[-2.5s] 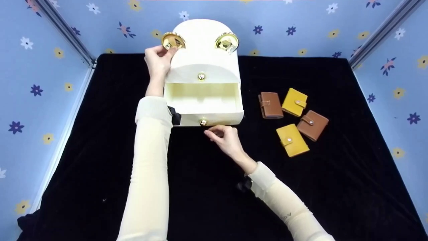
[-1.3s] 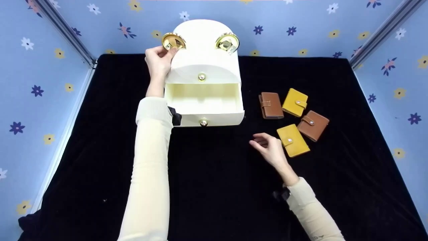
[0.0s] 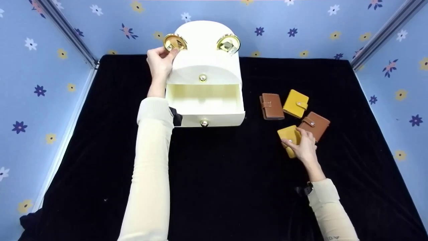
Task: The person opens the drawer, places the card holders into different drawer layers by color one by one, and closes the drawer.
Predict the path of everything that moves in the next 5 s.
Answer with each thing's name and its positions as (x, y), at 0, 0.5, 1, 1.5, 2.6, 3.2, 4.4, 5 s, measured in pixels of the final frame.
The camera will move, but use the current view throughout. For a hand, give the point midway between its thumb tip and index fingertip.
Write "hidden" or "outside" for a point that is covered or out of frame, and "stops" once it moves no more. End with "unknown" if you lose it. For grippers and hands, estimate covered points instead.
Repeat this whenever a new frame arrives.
yellow card holder: (292, 141) (291, 141) (291, 140) (290, 139) (277, 124) (257, 109) (217, 94) (210, 98)
right hand: (285, 130) (285, 132) (285, 134) (285, 132) (272, 118) (251, 105) (211, 93) (204, 96)

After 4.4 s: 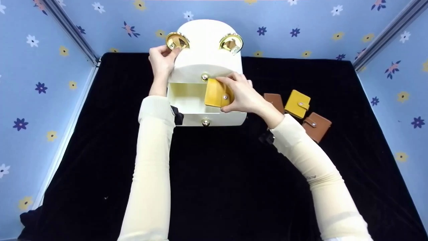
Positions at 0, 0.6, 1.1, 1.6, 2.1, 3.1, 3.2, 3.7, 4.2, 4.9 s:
yellow card holder: (219, 94) (211, 98) (215, 107) stops
right hand: (213, 92) (205, 95) (208, 90) (220, 89) (238, 89) (274, 87) (276, 86) (285, 90) (290, 95) (292, 99)

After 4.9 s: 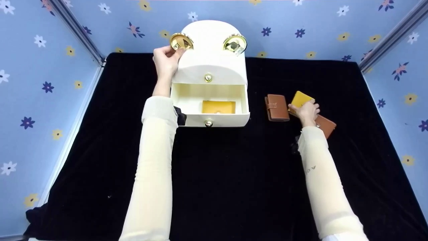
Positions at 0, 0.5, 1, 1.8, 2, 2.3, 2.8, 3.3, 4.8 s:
yellow card holder: (301, 104) (301, 103) (301, 104) (299, 103) (297, 102) (294, 102) (287, 100) (279, 98) (229, 95)
right hand: (296, 100) (295, 102) (295, 104) (293, 102) (292, 101) (291, 99) (285, 98) (278, 96) (231, 93)

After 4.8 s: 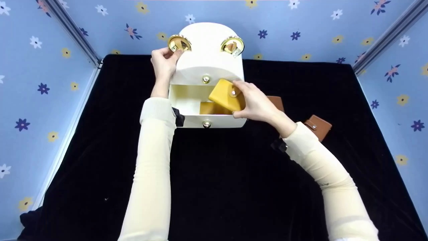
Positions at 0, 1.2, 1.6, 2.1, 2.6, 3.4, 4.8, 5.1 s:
white middle drawer with gold knob: (207, 109) (207, 109) (207, 109) (207, 109) (207, 109) (207, 109) (207, 101) (207, 98)
yellow card holder: (227, 96) (220, 105) stops
right hand: (228, 95) (215, 93) (207, 104) (200, 121) (199, 130) (200, 126) (200, 113) (199, 108)

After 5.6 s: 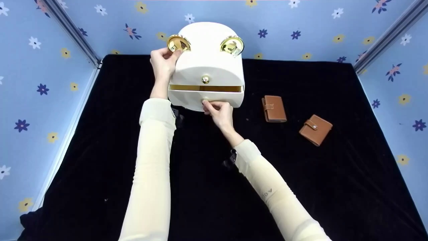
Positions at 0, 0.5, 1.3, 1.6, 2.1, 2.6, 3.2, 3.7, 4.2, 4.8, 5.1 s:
white bottom drawer with gold knob: (204, 110) (204, 110) (204, 110) (204, 110) (204, 110) (205, 106) (206, 107) (207, 112) (207, 118) (207, 122) (207, 124)
right hand: (199, 101) (200, 96) (202, 98) (202, 104) (203, 107) (200, 106) (200, 109) (200, 119) (200, 128) (200, 138) (200, 141)

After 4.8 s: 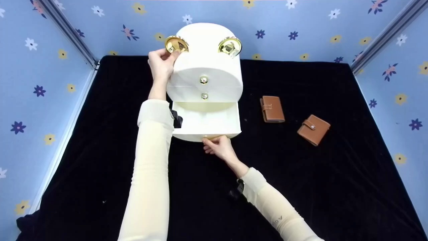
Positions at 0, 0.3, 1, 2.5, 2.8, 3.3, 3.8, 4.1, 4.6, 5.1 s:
right hand: (199, 139) (199, 142) (203, 145) (249, 121) (256, 111) (262, 103) (265, 101) stops

